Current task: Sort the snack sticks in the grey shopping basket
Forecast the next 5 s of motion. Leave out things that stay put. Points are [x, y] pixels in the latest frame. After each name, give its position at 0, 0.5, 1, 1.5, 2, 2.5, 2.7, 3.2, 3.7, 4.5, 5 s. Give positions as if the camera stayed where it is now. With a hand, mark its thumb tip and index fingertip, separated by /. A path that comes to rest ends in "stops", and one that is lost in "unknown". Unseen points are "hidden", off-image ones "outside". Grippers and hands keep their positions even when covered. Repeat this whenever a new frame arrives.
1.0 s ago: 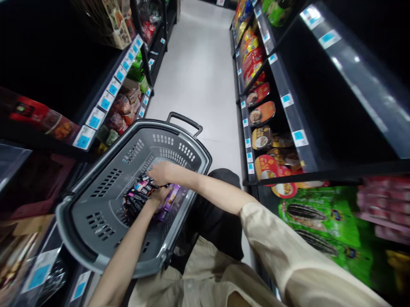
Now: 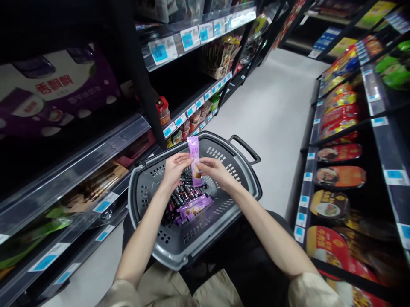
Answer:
purple snack stick: [195, 160] [198, 157] [192, 156] [190, 154] [186, 154] [194, 149] [194, 151] [198, 154] [199, 157] [196, 155] [195, 155]
left hand: [196, 161]/[191, 157] [200, 164]/[194, 159] [196, 161]/[190, 158] [194, 159]/[187, 158] [190, 157]/[185, 158] [198, 153]/[187, 155] [198, 151]/[191, 154] [202, 156]/[196, 156] [200, 156]/[198, 159] [195, 154]/[194, 155] [200, 158]/[194, 155]
right hand: [195, 164]/[194, 165] [198, 159]/[201, 157] [195, 163]/[196, 158] [191, 161]/[193, 159] [187, 160]/[190, 159] [191, 157]/[194, 156] [194, 156]/[198, 156] [197, 160]/[200, 159] [197, 160]/[203, 160] [196, 157]/[198, 157] [194, 156]/[198, 157]

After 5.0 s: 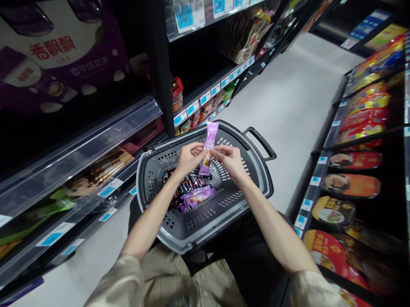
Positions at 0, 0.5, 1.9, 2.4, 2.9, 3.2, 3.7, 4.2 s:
purple snack stick: [208, 148] [216, 151] [217, 154] [220, 152] [219, 153] [218, 153] [218, 153] [223, 150]
left hand: [213, 153]/[207, 148] [219, 156]/[212, 150] [224, 165]/[213, 157] [222, 173]/[216, 164] [222, 173]/[215, 164] [221, 172]/[215, 164] [220, 171]/[214, 162] [222, 171]/[213, 154]
right hand: [208, 149]/[211, 151] [217, 146]/[218, 147] [216, 147]/[217, 146] [220, 145]/[222, 145] [223, 141]/[221, 147] [222, 142]/[221, 147] [222, 142]/[221, 147] [230, 138]/[227, 143]

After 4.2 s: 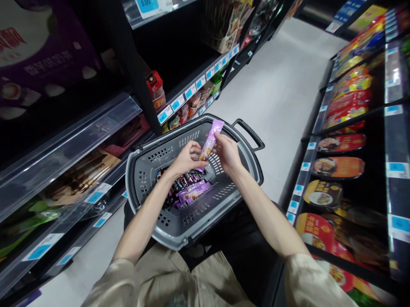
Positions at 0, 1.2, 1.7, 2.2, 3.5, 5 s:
purple snack stick: [209, 144] [207, 133] [213, 138] [212, 139] [209, 135] [208, 135]
left hand: [209, 165]/[199, 150] [191, 137]/[189, 134] [195, 139]/[198, 138] [193, 137]/[194, 136] [188, 134]/[188, 133] [188, 134]/[188, 133]
right hand: [213, 132]/[212, 137] [215, 133]/[220, 138] [202, 142]/[205, 140] [199, 143]/[204, 140] [221, 127]/[211, 137] [220, 128]/[211, 137]

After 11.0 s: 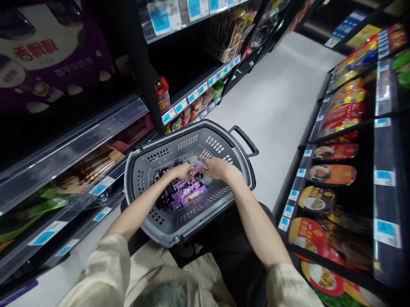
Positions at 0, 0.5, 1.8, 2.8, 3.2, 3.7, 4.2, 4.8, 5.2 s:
purple snack stick: [197, 169] [190, 158] [213, 147] [214, 157] [216, 152] [215, 152] [214, 154] stops
purple snack stick: hidden hidden [193, 192] [200, 149] [200, 145] [201, 150] stops
left hand: [191, 179]/[193, 176] [197, 159]/[199, 152] [196, 196]/[196, 193] [197, 149]/[197, 145] [201, 153]/[195, 146] [203, 155]/[199, 151] [204, 155]/[198, 150] [207, 161]/[200, 153] [206, 160]/[199, 156]
right hand: [199, 169]/[199, 160] [203, 149]/[197, 135] [221, 125]/[220, 128] [196, 142]/[201, 139] [201, 134]/[205, 137] [199, 135]/[206, 137] [198, 137]/[203, 138] [201, 138]/[207, 136] [200, 141]/[205, 138]

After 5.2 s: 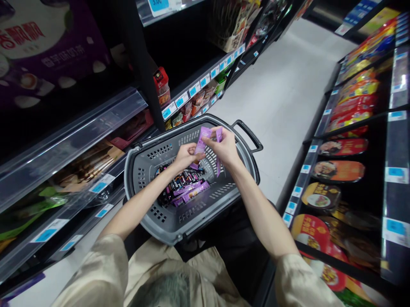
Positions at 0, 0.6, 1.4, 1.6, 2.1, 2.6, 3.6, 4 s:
purple snack stick: [219, 152] [221, 150] [221, 150] [221, 150] [214, 148] [203, 135] stops
purple snack stick: [201, 148] [203, 148] [204, 148] [202, 147] [200, 142] [188, 135] [193, 139] [195, 138]
left hand: [208, 157]/[201, 153] [207, 151]/[205, 149] [210, 158]/[208, 154] [209, 153]/[208, 153] [213, 160]/[205, 149] [206, 150]/[194, 146] stops
right hand: [202, 137]/[208, 134] [205, 137]/[209, 133] [204, 135]/[210, 133] [205, 132]/[211, 131] [216, 125]/[211, 130] [199, 142]/[202, 138] [196, 150]/[200, 145] [197, 148]/[202, 145]

